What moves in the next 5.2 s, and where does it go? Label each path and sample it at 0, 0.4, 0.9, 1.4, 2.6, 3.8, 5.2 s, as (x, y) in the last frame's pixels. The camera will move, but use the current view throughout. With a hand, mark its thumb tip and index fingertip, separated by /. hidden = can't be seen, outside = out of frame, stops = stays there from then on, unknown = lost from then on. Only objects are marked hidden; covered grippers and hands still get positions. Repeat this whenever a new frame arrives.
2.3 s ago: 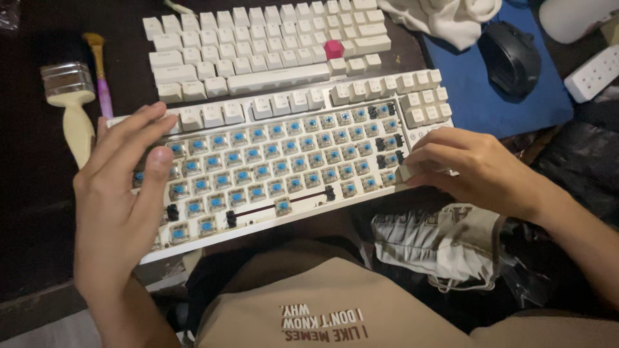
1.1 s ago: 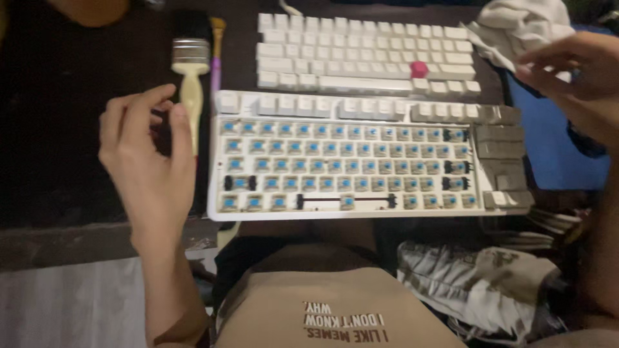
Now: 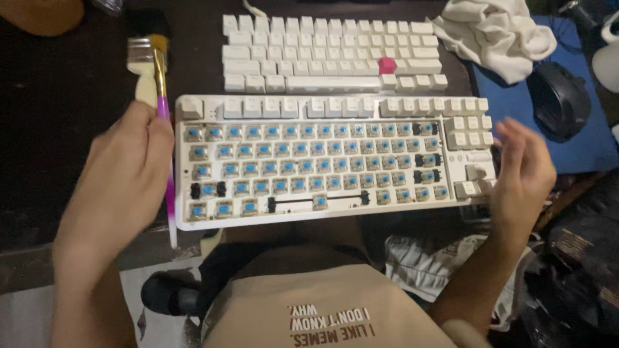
white keyboard with exposed blue switches: (334, 160) (328, 159) (325, 161) (329, 149) (341, 149) (336, 152) (335, 149)
thin purple-handled paintbrush: (166, 135) (151, 134) (143, 135) (142, 122) (134, 128) (152, 126) (561, 99)
left hand: (162, 114)/(161, 133) (144, 110)/(166, 125) (136, 111)/(156, 123) (126, 106)/(152, 112) (109, 118)/(136, 110) (140, 113)/(162, 111) (196, 120)/(193, 102)
right hand: (515, 134)/(501, 125) (518, 121)/(496, 111) (495, 125)/(481, 111) (497, 117)/(500, 98) (500, 108)/(482, 95) (504, 87)/(500, 82) (479, 103)/(478, 106)

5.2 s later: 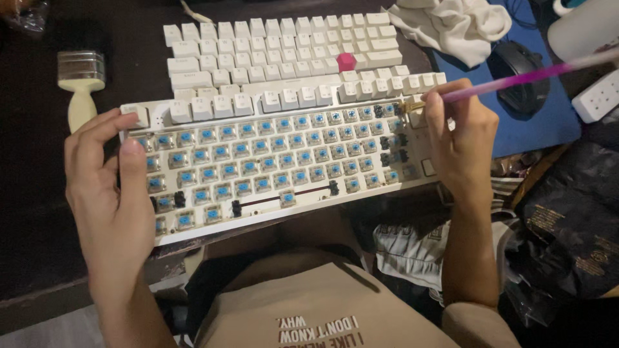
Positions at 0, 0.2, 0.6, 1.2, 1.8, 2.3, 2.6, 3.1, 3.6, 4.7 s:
thin purple-handled paintbrush: (508, 82) (504, 89) (512, 78) (495, 91) (501, 84) (503, 84) (507, 93) (504, 108) (507, 107) (507, 124)
left hand: (131, 141)/(129, 122) (143, 139)/(136, 124) (182, 154)/(162, 126) (187, 157)/(164, 130) (184, 158)/(166, 133) (183, 157)/(167, 133) (183, 157)/(166, 133) (179, 155)/(165, 132) stops
right hand: (432, 93)/(432, 96) (428, 91)/(430, 97) (427, 92)/(427, 94) (422, 94)/(424, 96) (426, 99)/(427, 104) (432, 96)/(430, 103) (429, 98)/(429, 104) (429, 105)/(429, 111) (429, 102)/(426, 107) (429, 115)/(419, 115)

